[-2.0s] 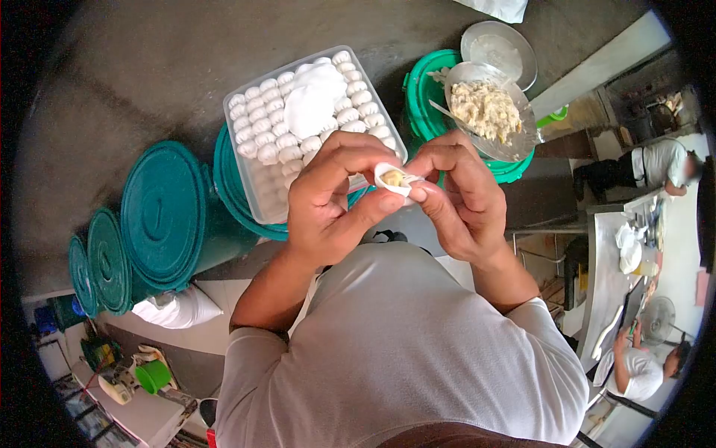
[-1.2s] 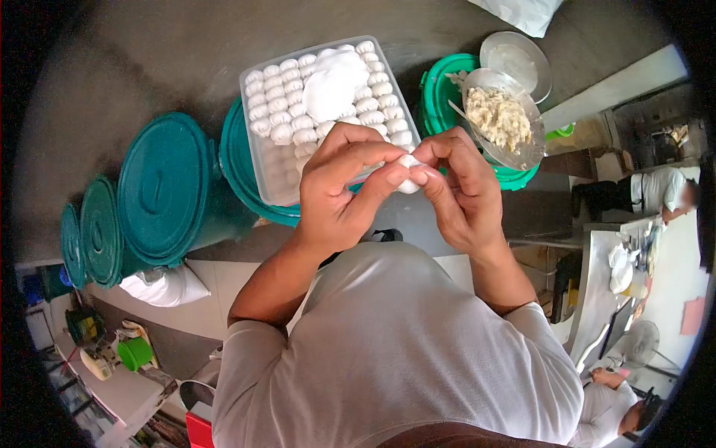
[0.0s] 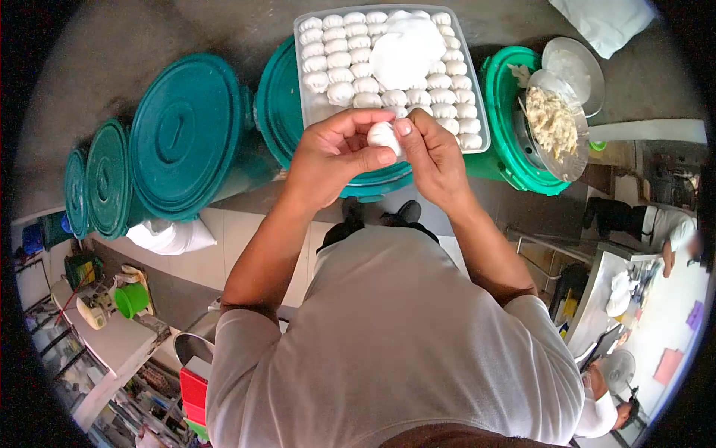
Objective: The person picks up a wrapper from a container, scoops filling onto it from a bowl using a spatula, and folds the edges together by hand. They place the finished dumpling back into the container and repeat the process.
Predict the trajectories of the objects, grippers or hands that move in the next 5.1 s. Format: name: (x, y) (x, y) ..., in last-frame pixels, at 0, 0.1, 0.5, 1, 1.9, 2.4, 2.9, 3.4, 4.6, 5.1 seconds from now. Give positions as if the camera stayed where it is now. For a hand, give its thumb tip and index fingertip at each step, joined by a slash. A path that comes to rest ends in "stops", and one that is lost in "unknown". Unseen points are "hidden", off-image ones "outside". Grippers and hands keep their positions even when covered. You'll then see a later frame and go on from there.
white pleated dumpling: (385, 139) (379, 137) (276, 96) (327, 96) (343, 93) stops
white dumpling wrapper: hidden hidden hidden hidden (397, 61) (396, 62) (414, 59) (457, 93) (436, 91) (440, 101)
white dumpling wrapper: hidden hidden hidden hidden (398, 61) (396, 63) (414, 62) (455, 94) (433, 92) (437, 99)
left hand: (390, 151)/(390, 114) (386, 150)/(386, 115) (280, 104)/(272, 81) (312, 98)/(321, 81) (327, 69)/(316, 32) (368, 44)/(361, 32) (405, 48)/(413, 41) (432, 62)/(438, 58) (434, 85)/(439, 73) (436, 98)/(442, 87)
right hand: (399, 121)/(405, 142) (393, 120)/(401, 142) (349, 88)/(353, 67) (350, 93)/(343, 78) (411, 37)/(405, 25) (400, 34)/(393, 27) (437, 46)/(430, 37) (454, 64)/(452, 56) (465, 89)/(478, 82) (449, 99)/(449, 96)

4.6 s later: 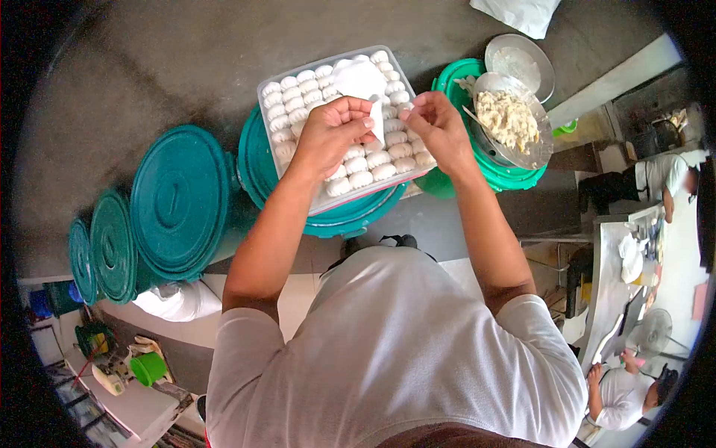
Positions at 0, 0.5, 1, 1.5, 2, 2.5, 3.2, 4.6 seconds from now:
white dumpling wrapper: (376, 121) (383, 129) (372, 125) (245, 123) (435, 112) (521, 187) (540, 189) (536, 179)
white dumpling wrapper: (377, 123) (383, 129) (375, 126) (370, 120) (379, 114) (388, 109) stops
flat metal spatula: (474, 118) (474, 118) (474, 118) (474, 118) (474, 118) (501, 139) (507, 139) (516, 158)
left hand: (372, 117)/(375, 106) (378, 127)/(382, 117) (360, 114)/(362, 107) (239, 115)/(241, 108) (446, 113)/(441, 99) (490, 135)/(489, 132) (501, 136)/(504, 135) (505, 148)/(506, 149)
right hand: (402, 112)/(412, 103) (389, 125)/(390, 123) (385, 115)/(388, 118) (385, 96)/(390, 100) (462, 86)/(428, 103) (539, 171)/(525, 170) (556, 180)/(543, 177) (550, 172)/(538, 167)

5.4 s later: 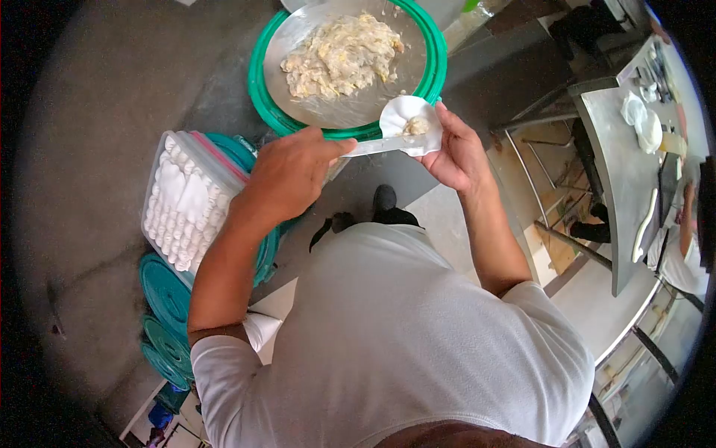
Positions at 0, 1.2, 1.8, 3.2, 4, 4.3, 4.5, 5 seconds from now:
white dumpling wrapper: (411, 124) (407, 130) (320, 141) (171, 339) (191, 358) (198, 350) (200, 350) (190, 343)
flat metal spatula: (383, 144) (372, 138) (269, 135) stops
left hand: (325, 155)/(344, 140) (311, 149)/(331, 134) (307, 139)/(320, 129) (184, 351)/(164, 328) (205, 367)/(182, 349) (220, 355)/(197, 343) (217, 351)/(192, 341) (203, 350)/(180, 338)
right hand: (444, 101)/(411, 99) (440, 109)/(407, 106) (330, 142)/(322, 123) (183, 342)/(167, 331) (210, 357)/(193, 356) (213, 352)/(199, 352) (210, 350)/(194, 351) (203, 343)/(191, 341)

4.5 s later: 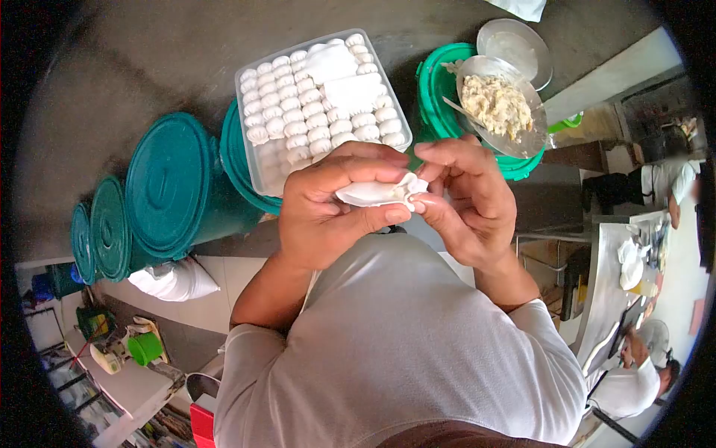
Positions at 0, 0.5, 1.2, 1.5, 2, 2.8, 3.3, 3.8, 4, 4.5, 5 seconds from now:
white dumpling wrapper: (379, 192) (357, 174) (339, 158) (331, 157) (332, 163) (322, 166) (315, 152) (207, 166) (205, 176) (210, 174) (220, 167)
left hand: (399, 208)/(394, 170) (379, 195)/(374, 154) (351, 170)/(347, 138) (337, 161)/(338, 136) (336, 152)/(335, 142) (315, 153)/(338, 141) (326, 167)/(328, 133) (214, 170)/(208, 154) (211, 178)/(208, 164) (218, 178)/(214, 162) (227, 171)/(223, 156)
right hand: (416, 196)/(414, 176) (397, 184)/(393, 168) (365, 169)/(366, 151) (351, 162)/(356, 147) (350, 164)/(358, 151) (339, 174)/(342, 150) (332, 137)/(346, 157) (272, 143)/(259, 115) (261, 142)/(233, 100) (276, 129)/(248, 86) (291, 162)/(295, 156)

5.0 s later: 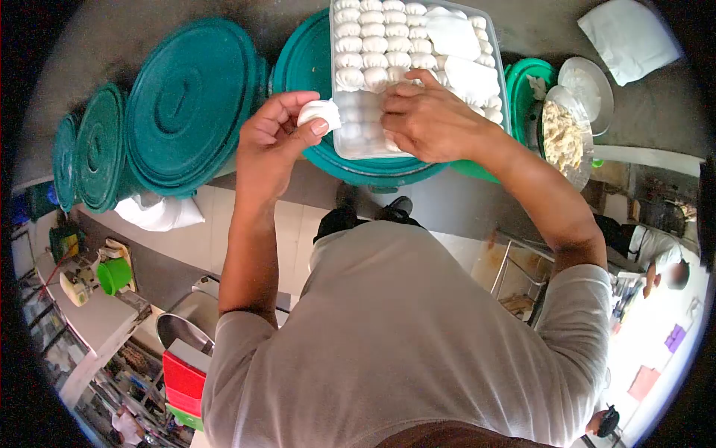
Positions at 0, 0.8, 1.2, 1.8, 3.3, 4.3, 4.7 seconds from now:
white dumpling wrapper: (320, 115) (344, 92) (387, 97) (387, 95) (386, 98) hidden hidden
white dumpling wrapper: (472, 78) (472, 78) (472, 78) (472, 78) (497, 51) (566, 205) (567, 217)
left hand: (322, 121)/(315, 97) (343, 101)/(339, 72) (376, 101)/(386, 86) (374, 103)/(381, 84) (431, 68)/(426, 39) (549, 149)/(556, 141) (564, 148)/(561, 145)
right hand: (396, 133)/(399, 127) (385, 81)/(382, 28) (404, 86)/(411, 37) (405, 86)/(417, 39) (520, 37)/(519, 39) (579, 207)/(570, 192) (579, 219)/(571, 207)

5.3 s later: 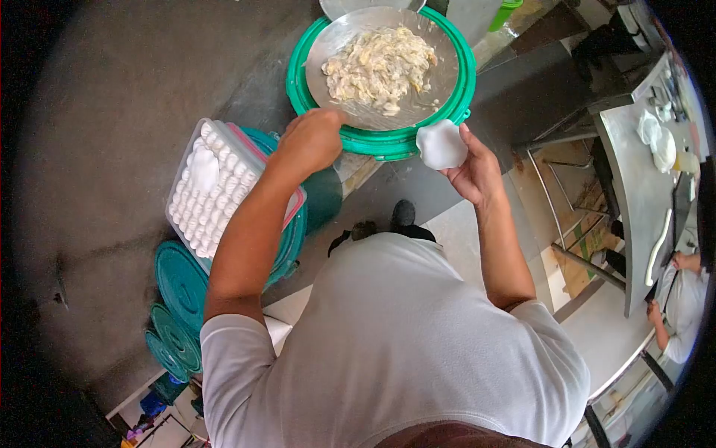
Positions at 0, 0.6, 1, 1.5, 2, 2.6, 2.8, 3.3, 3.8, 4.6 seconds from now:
white dumpling wrapper: (441, 144) (438, 132) (448, 126) (449, 133) (439, 137) (346, 140) (287, 166) (198, 269) (186, 313) (195, 328)
flat metal spatula: (356, 116) (406, 136) (420, 131) (417, 133) (363, 113) (334, 124) (325, 128) (301, 138) stops
left hand: (326, 122)/(339, 110) (354, 153)/(373, 140) (376, 151)/(390, 139) (361, 150)/(380, 132) (332, 123)/(344, 113) (318, 144)/(332, 127) (288, 204)/(291, 157) (218, 275)/(198, 246) (201, 321)/(178, 296) (215, 335)/(192, 316)
right hand: (466, 121)/(445, 122) (458, 110)/(439, 108) (468, 106)/(449, 103) (478, 112)/(452, 107) (461, 116)/(441, 114) (364, 168)/(358, 122) (318, 191)/(311, 143) (228, 277)/(211, 232) (208, 310)/(197, 303) (204, 328)/(193, 323)

